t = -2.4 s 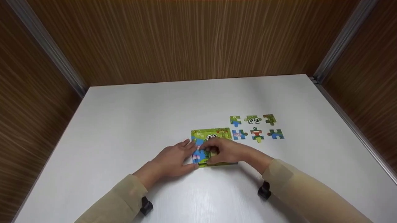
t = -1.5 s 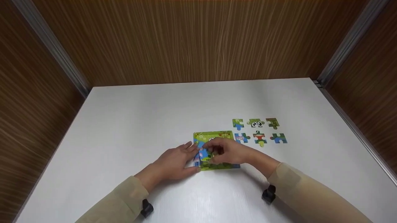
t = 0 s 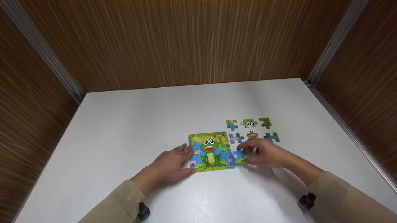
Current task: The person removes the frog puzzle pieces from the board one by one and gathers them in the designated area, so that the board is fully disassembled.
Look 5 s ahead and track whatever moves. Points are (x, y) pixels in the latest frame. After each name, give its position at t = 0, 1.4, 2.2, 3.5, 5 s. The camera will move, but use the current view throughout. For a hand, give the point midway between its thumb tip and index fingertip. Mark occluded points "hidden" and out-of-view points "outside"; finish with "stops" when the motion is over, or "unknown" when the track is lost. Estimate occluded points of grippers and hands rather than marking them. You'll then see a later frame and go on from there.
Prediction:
right hand: (244, 154) (245, 156) (218, 156) (216, 159) (215, 161)

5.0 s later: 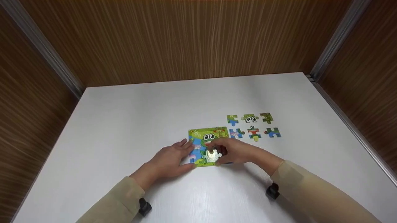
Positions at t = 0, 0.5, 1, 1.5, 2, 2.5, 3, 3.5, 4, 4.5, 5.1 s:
green puzzle piece with frog's belly: (212, 156) (211, 155) (211, 156) (212, 159) (212, 158) (212, 154) (231, 148) (249, 148) (258, 150) stops
right hand: (215, 157) (217, 157) (217, 158) (218, 160) (217, 158) (217, 153) (235, 147) (254, 147) (263, 150) stops

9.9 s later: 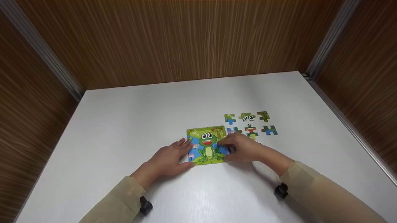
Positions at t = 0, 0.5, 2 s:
blue and green corner puzzle piece with frog's right-side foot: (223, 152) (227, 150) (269, 142)
right hand: (224, 151) (230, 146) (273, 141)

